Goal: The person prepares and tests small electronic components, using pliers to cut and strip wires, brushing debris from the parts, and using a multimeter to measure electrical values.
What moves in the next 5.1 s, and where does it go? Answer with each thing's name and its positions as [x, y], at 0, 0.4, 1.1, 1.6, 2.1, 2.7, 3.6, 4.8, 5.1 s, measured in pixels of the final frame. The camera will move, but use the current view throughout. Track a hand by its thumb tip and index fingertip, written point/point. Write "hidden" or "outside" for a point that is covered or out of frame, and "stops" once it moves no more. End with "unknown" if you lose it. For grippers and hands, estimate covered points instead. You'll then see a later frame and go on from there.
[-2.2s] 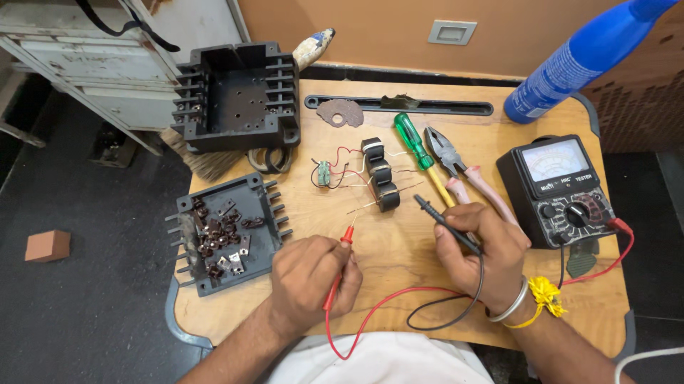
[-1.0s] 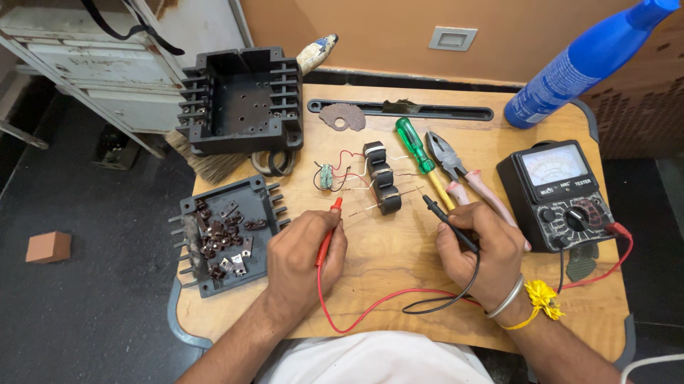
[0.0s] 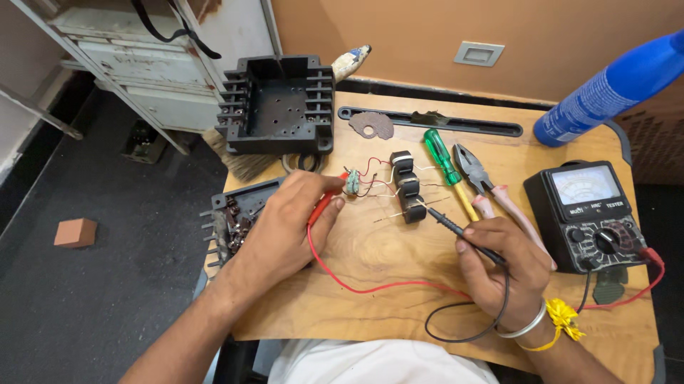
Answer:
black multimeter probe: [465, 235] [462, 237] [459, 238] [460, 238] [466, 235] [471, 236] [481, 228] [478, 214] [474, 207]
right hand: [461, 238]/[470, 235] [462, 241]/[470, 236] [458, 241]/[468, 236] [459, 240]/[469, 236] [465, 235]/[473, 232] [471, 234]/[478, 233] [479, 225]/[486, 230] [472, 214]/[482, 213] [467, 207]/[479, 203]

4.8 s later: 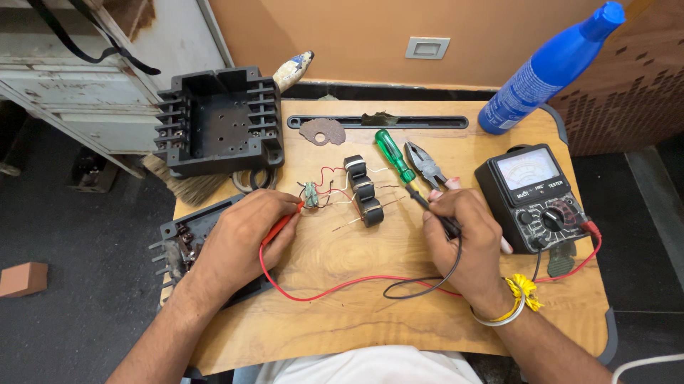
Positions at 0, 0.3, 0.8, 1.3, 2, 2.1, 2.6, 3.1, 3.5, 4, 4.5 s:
red multimeter probe: [282, 223] [282, 223] [282, 224] [284, 225] [281, 215] [285, 215] [286, 214] [290, 214] [273, 215] [280, 201] [282, 210]
black multimeter probe: [433, 211] [429, 204] [427, 204] [435, 204] [435, 194] [434, 195] [435, 199] [435, 203] [443, 202] [438, 208] [436, 210]
left hand: [296, 223]/[291, 213] [295, 224]/[291, 213] [295, 224]/[291, 213] [297, 221]/[291, 213] [297, 210]/[291, 200] [298, 210]/[293, 200] [299, 209]/[293, 199] [303, 210]/[296, 203] [292, 209]/[283, 199] [300, 200]/[296, 193] [305, 205]/[302, 193]
right hand: [428, 212]/[436, 209] [423, 205]/[433, 200] [421, 205]/[431, 203] [431, 210]/[439, 199] [431, 191]/[441, 181] [429, 194]/[439, 182] [428, 200]/[440, 189] [427, 202]/[440, 191] [438, 200]/[445, 192] [431, 206]/[442, 198] [427, 210]/[440, 202]

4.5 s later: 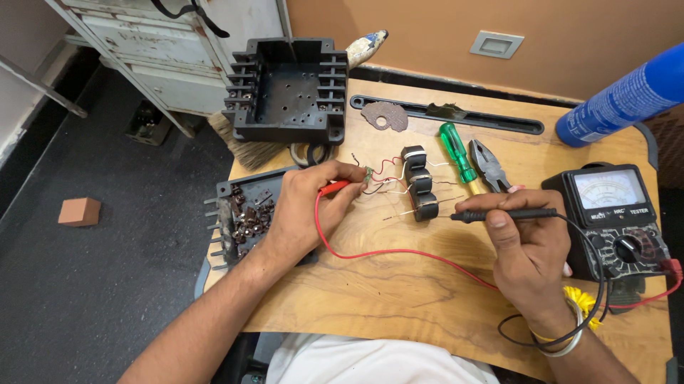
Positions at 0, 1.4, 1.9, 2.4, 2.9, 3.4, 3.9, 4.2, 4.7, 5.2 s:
red multimeter probe: [337, 187] [348, 194] [347, 194] [347, 194] [347, 193] [347, 199] [374, 283] [417, 290] stops
black multimeter probe: [502, 214] [524, 220] [530, 221] [517, 216] [528, 209] [539, 208] [504, 220] [487, 226] [532, 236] [503, 244]
black coil assembly with small circuit board: [418, 183] [418, 183] [418, 183] [418, 183] [418, 183] [418, 183] [420, 183] [429, 193] [463, 180] [433, 152]
left hand: [361, 185]/[359, 172] [363, 197]/[369, 185] [360, 195]/[367, 183] [361, 194]/[367, 183] [361, 195]/[368, 183] [366, 194]/[370, 182] [366, 267]/[384, 244] [390, 225]/[404, 181] [442, 199]/[443, 129] [409, 144]/[422, 149]
right hand: [492, 212]/[508, 206] [472, 218]/[499, 222] [480, 216]/[499, 224] [474, 213]/[494, 219] [480, 198]/[502, 208] [489, 195]/[510, 202] [413, 228]/[443, 191] [437, 224]/[446, 193] [532, 185]/[484, 183] [465, 233]/[472, 210]

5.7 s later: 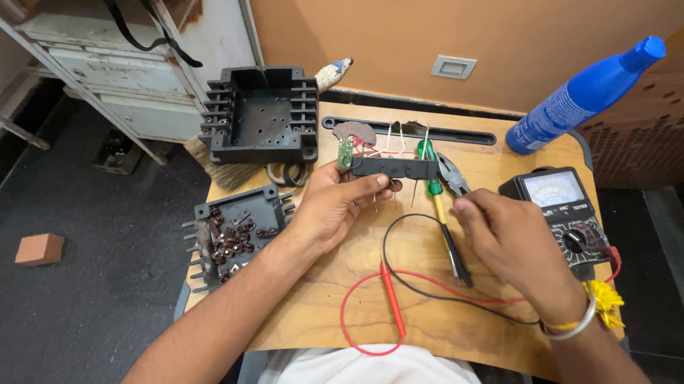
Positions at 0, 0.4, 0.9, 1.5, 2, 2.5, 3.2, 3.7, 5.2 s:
black coil assembly with small circuit board: [392, 167] [397, 174] [402, 173] [395, 179] [394, 197] [395, 200] [393, 201] [389, 203] [389, 197]
green-handled screwdriver: [435, 190] [427, 197] [467, 167] [566, 166] [529, 235] [515, 211] [512, 221] [495, 225] [473, 168]
left hand: [380, 177]/[384, 164] [385, 186]/[387, 167] [395, 198]/[389, 154] [385, 189]/[387, 169] [389, 194]/[386, 188] [391, 196]/[393, 196] [389, 200]/[391, 197] [388, 206]/[388, 196] [386, 202]/[388, 191]
right hand: [453, 210]/[452, 209] [431, 226]/[448, 233] [453, 203]/[464, 209] [573, 183]/[519, 217] [459, 208]/[468, 206] [446, 196]/[462, 198] [439, 206]/[437, 198] [423, 209]/[432, 206] [409, 191]/[414, 188]

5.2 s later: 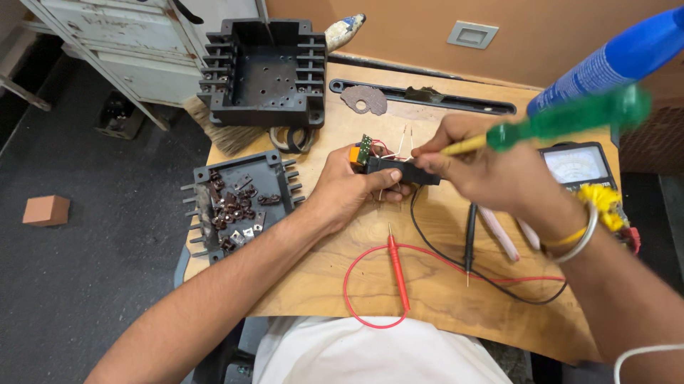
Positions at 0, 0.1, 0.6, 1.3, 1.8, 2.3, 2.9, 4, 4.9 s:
green-handled screwdriver: [500, 137] [493, 190] [426, 270] [553, 197] [547, 173] [521, 191] [447, 250] [566, 184] [512, 228]
right hand: [423, 163]/[429, 160] [422, 180]/[426, 173] [407, 204]/[410, 193] [456, 172]/[465, 170] [456, 175]/[468, 175] [442, 177]/[455, 170] [438, 198]/[435, 182] [473, 178]/[483, 175] [459, 191]/[456, 178]

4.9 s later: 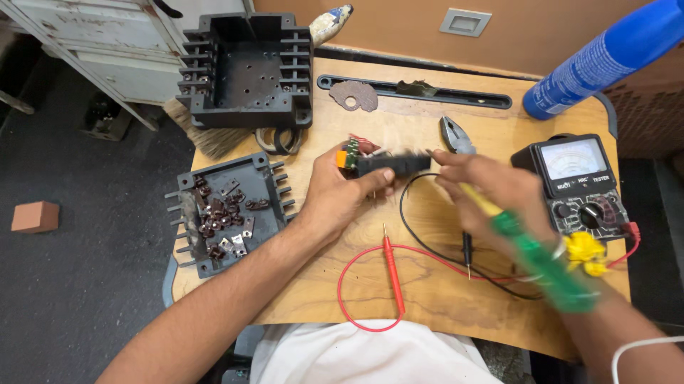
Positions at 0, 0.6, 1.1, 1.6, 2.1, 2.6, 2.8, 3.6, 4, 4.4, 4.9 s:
black coil assembly with small circuit board: [391, 164] [392, 166] [392, 166] [389, 164] [390, 165] [388, 163] [385, 162] [377, 169] [385, 165] [377, 172] [387, 168]
green-handled screwdriver: [506, 223] [554, 211] [550, 184] [483, 248] [518, 230] [479, 241] [503, 225] [510, 172] [451, 259] [510, 175] [455, 253]
left hand: [388, 175]/[378, 157] [391, 180]/[380, 152] [391, 181]/[380, 158] [388, 175]/[377, 157] [388, 178]/[378, 157] [386, 175]/[377, 160] [387, 173]/[379, 160] [389, 180]/[380, 160] [384, 175]/[383, 173] [389, 185]/[381, 164] [387, 179]/[381, 166]
right hand: [451, 186]/[447, 173] [462, 180]/[469, 176] [460, 171]/[468, 168] [436, 187]/[446, 187] [446, 182]/[454, 182] [430, 178]/[441, 179] [440, 174]/[449, 173] [414, 169]/[423, 169] [391, 196]/[404, 194] [411, 177]/[422, 176] [391, 192]/[404, 192]

